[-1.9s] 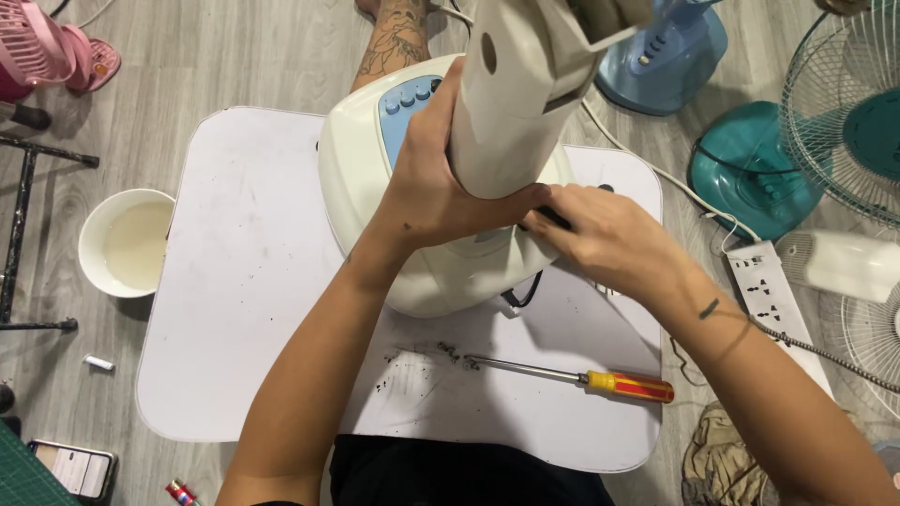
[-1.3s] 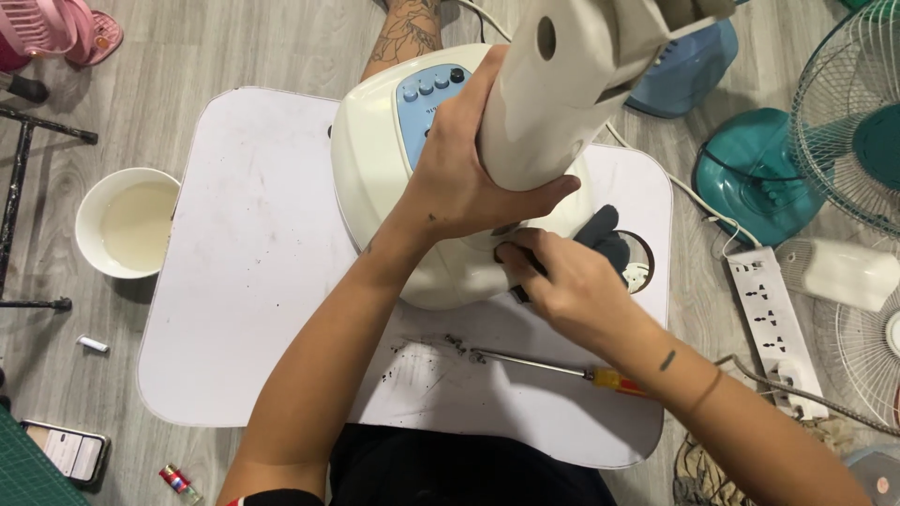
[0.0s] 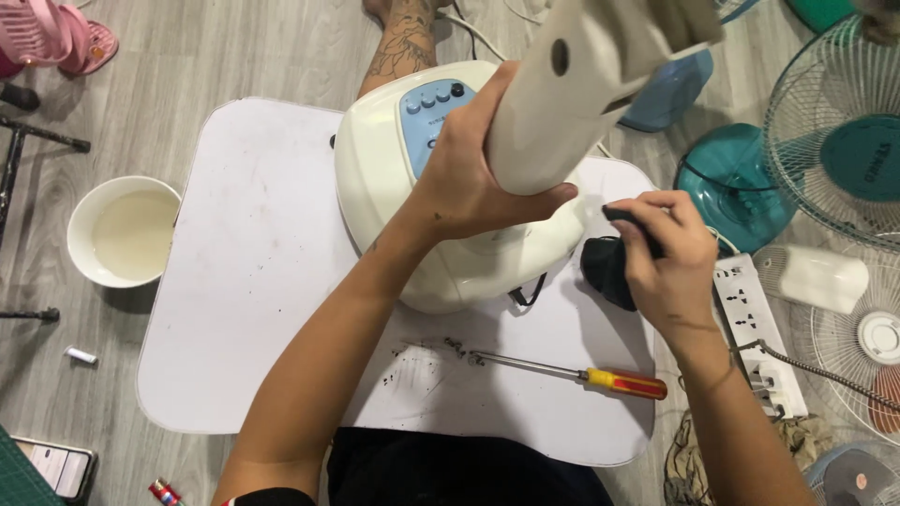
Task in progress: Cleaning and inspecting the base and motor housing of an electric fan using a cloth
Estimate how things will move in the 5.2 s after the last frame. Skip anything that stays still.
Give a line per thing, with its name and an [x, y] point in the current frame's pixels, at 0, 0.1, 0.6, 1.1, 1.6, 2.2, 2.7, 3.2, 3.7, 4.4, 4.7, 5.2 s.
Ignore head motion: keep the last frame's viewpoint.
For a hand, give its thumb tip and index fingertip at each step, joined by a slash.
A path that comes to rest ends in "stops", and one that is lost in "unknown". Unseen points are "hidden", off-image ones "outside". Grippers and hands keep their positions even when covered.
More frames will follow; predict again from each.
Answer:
white electric fan body: [523, 152] [520, 154] [523, 138] [541, 131] [541, 131] [508, 156] [508, 155] [505, 148] [493, 144] [500, 134] stops
black cloth: [612, 260] [629, 266] [675, 256] [735, 238] [710, 270] [556, 242] [540, 237] [622, 242] [627, 252] [599, 269] [594, 282] [581, 287]
left hand: [571, 198]/[549, 73] [560, 199]/[538, 71] [519, 188]/[536, 76] [664, 261]/[666, 230] [640, 235]/[635, 220] [543, 211]/[495, 91] [545, 211]/[500, 93] [541, 178]/[495, 56] [530, 192]/[495, 73] [562, 238]/[569, 230] [574, 238]/[582, 230] [501, 232]/[501, 224]
right hand: [623, 228]/[613, 207] [646, 229]/[640, 211] [713, 230]/[747, 189] [788, 228]/[837, 217] [777, 245]/[765, 241] [524, 277]/[516, 243] [529, 273]/[523, 242] [671, 207]/[640, 193] [670, 212]/[647, 169] [581, 254]/[623, 203] [575, 263]/[584, 213] [566, 245]/[541, 224]

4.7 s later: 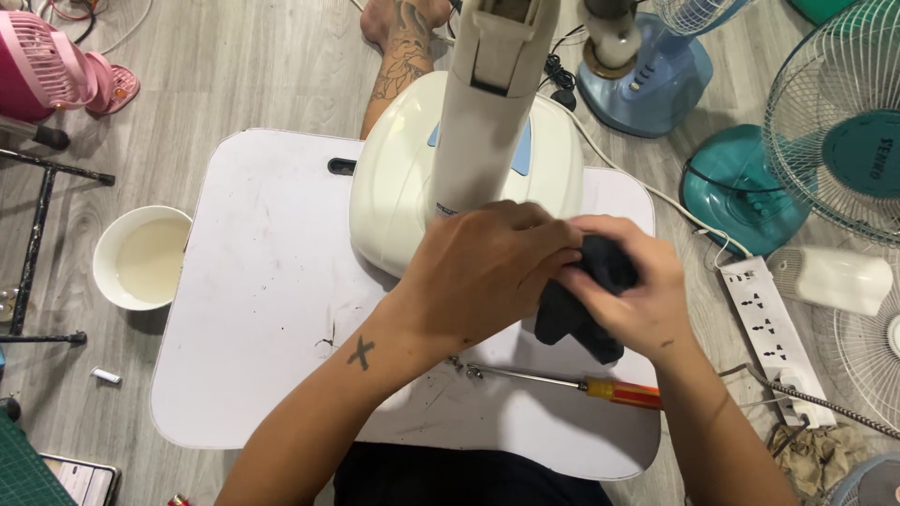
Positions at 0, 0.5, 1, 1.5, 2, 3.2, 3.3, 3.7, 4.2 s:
black cloth: [582, 298] [573, 302] [563, 305] [579, 287] [579, 284] [582, 275] [580, 274] [574, 292] [571, 294]
left hand: [558, 256]/[566, 247] [489, 249]/[487, 242] [522, 210]/[479, 98] [517, 212]/[472, 101] [515, 213]/[476, 102] [516, 206]/[476, 100] [517, 206]/[476, 91] [535, 178]/[465, 45] [529, 172]/[471, 61]
right hand: [566, 278]/[573, 229] [558, 260]/[531, 240] [523, 243]/[510, 225] [479, 271]/[471, 254] [481, 265]/[481, 245] [565, 195]/[545, 167] [560, 206]/[534, 175] [527, 215]/[519, 197] [519, 204]/[506, 183]

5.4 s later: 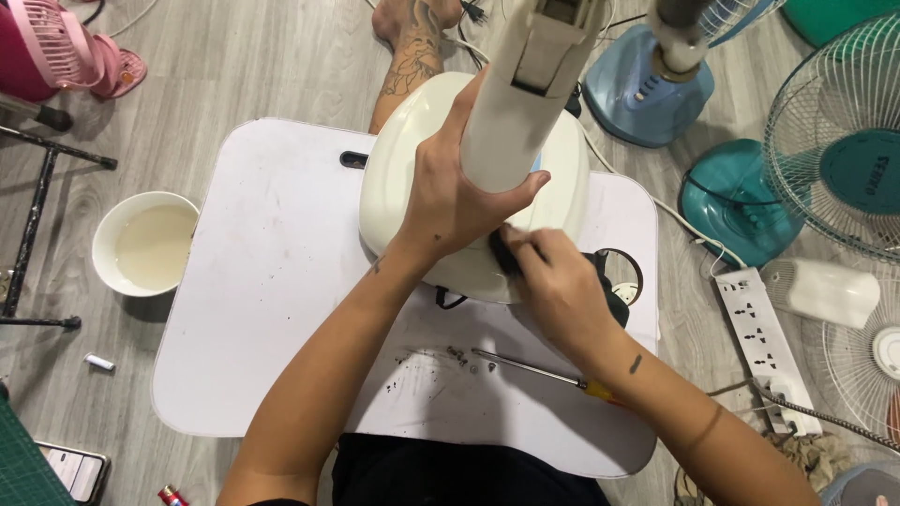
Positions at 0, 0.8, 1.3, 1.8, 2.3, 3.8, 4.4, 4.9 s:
white electric fan body: [499, 152] [501, 171] [500, 161] [507, 156] [503, 149] [498, 98] [512, 106] [510, 106]
black cloth: [598, 284] [584, 256] [519, 266] [501, 272] [521, 238] [517, 178] [521, 249] [522, 233]
left hand: [539, 178]/[495, 69] [405, 170]/[436, 118] [437, 217]/[462, 156] [441, 215]/[468, 155] [441, 215]/[467, 149] [506, 103]/[521, 47] [512, 124]/[520, 54] [517, 122]/[522, 49]
right hand: [512, 259]/[506, 228] [602, 193]/[610, 188] [525, 191]/[514, 186] [511, 207]/[492, 174] [543, 114]/[537, 79] [535, 125]/[576, 45] [560, 103]/[585, 20] [586, 103]/[592, 37]

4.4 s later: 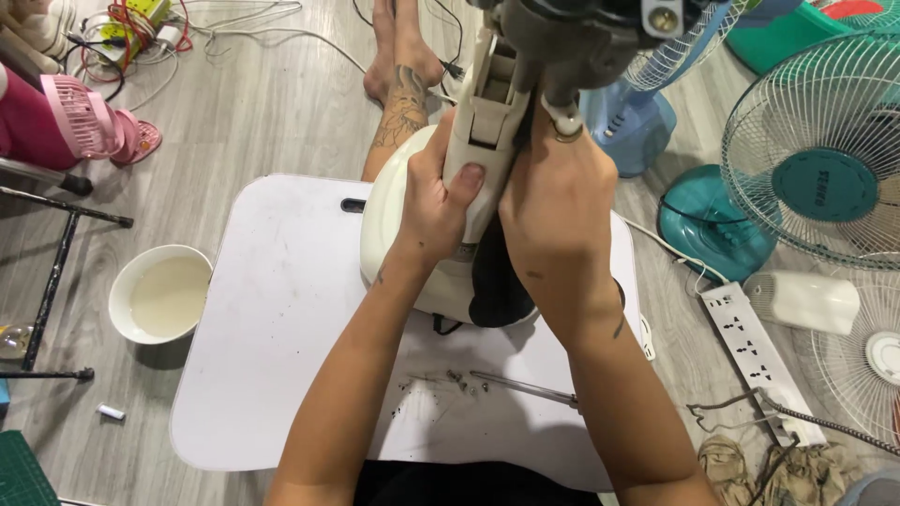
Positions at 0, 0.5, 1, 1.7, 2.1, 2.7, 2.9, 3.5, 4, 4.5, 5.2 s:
white electric fan body: [478, 155] [477, 155] [483, 157] [508, 165] [508, 165] [476, 166] stops
black cloth: [496, 274] [495, 260] [519, 250] [555, 291] [590, 261] [549, 250] [548, 252] [551, 247] [544, 251] stops
left hand: [480, 170]/[483, 112] [484, 167]/[485, 107] [480, 167]/[478, 111] [557, 234]/[577, 218] [498, 174]/[431, 85] [515, 168]/[474, 85] [515, 166]/[475, 83] [519, 169]/[476, 75] stops
right hand: [515, 150]/[522, 86] [535, 148]/[527, 99] [559, 218]/[548, 180] [569, 283]/[550, 240] [670, 160]/[689, 137] [528, 87]/[542, 57] [521, 91]/[533, 65] [536, 79]/[543, 63] [537, 73]/[544, 53] [542, 86]/[543, 75] [545, 89]/[547, 68]

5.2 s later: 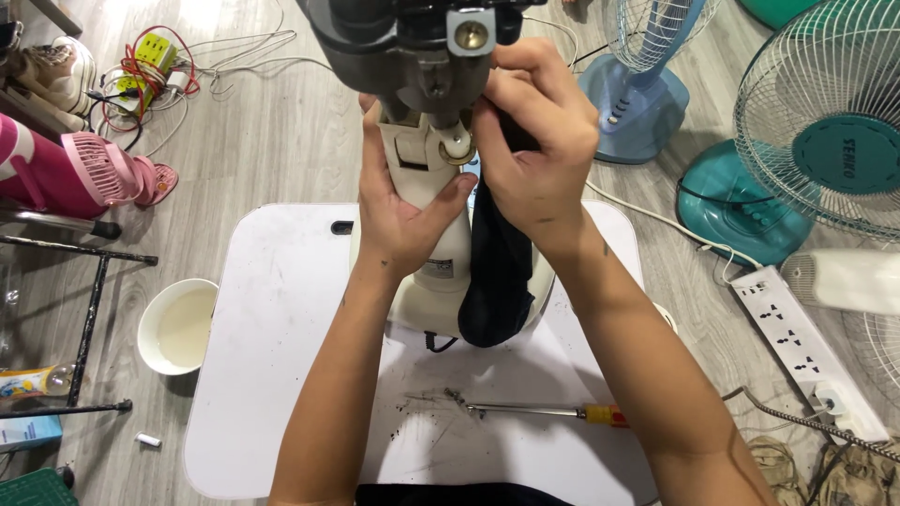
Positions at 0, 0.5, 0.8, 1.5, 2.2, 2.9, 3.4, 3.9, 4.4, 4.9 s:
white electric fan body: [425, 183] [425, 181] [424, 179] [430, 178] [433, 180] [434, 165] [429, 165] [431, 161] [434, 154] [439, 147]
black cloth: [496, 267] [493, 267] [491, 264] [481, 285] [490, 276] [472, 312] [464, 297] [458, 308] [465, 304] [458, 312]
left hand: [468, 181]/[410, 95] [471, 179]/[407, 91] [469, 177]/[408, 90] [475, 180]/[413, 88] [482, 180]/[416, 88] [473, 171]/[407, 85] [470, 161]/[405, 73] [472, 171]/[405, 78] [465, 178]/[407, 81] [466, 176]/[414, 86]
right hand: [473, 99]/[465, 80] [473, 96]/[469, 100] [475, 87]/[467, 85] [490, 127]/[481, 118] [516, 140]/[519, 140] [438, 198]/[433, 215] [454, 153]/[436, 141] [441, 157]/[432, 145] [454, 189]/[437, 174] [435, 178]/[430, 164]

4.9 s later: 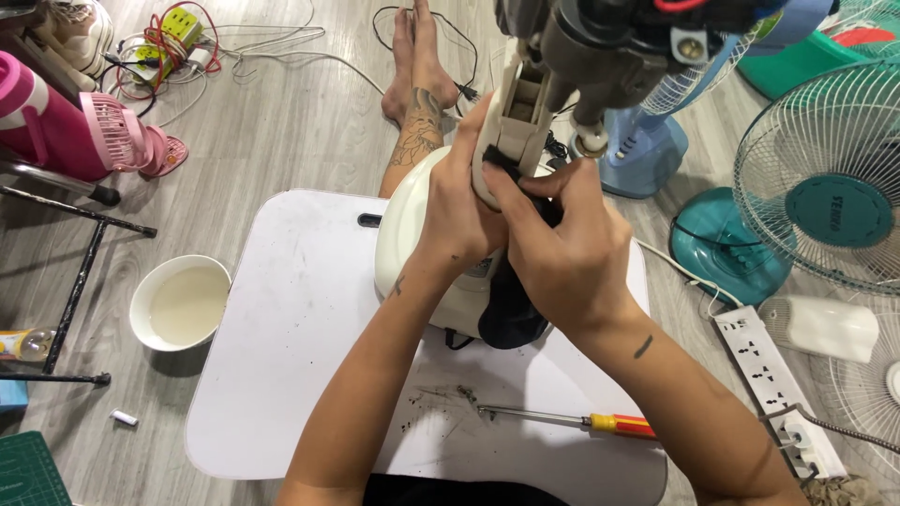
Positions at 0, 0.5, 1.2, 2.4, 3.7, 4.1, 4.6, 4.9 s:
white electric fan body: [501, 155] [503, 155] [503, 156] [491, 188] stops
black cloth: [510, 304] [512, 311] [511, 312] [524, 305] [528, 297] [530, 293] stops
left hand: [518, 185]/[494, 97] [507, 171]/[498, 102] [517, 184]/[500, 108] [541, 201]/[542, 179] [539, 205]/[518, 174] [540, 209]/[526, 175] [523, 207]/[513, 166] [539, 207]/[533, 175]
right hand: [504, 180]/[506, 165] [494, 188]/[494, 165] [498, 187]/[498, 166] [530, 183]/[503, 189] [561, 156]/[543, 141] [561, 123]/[552, 126] [564, 130]/[549, 119] [571, 126]/[559, 117]

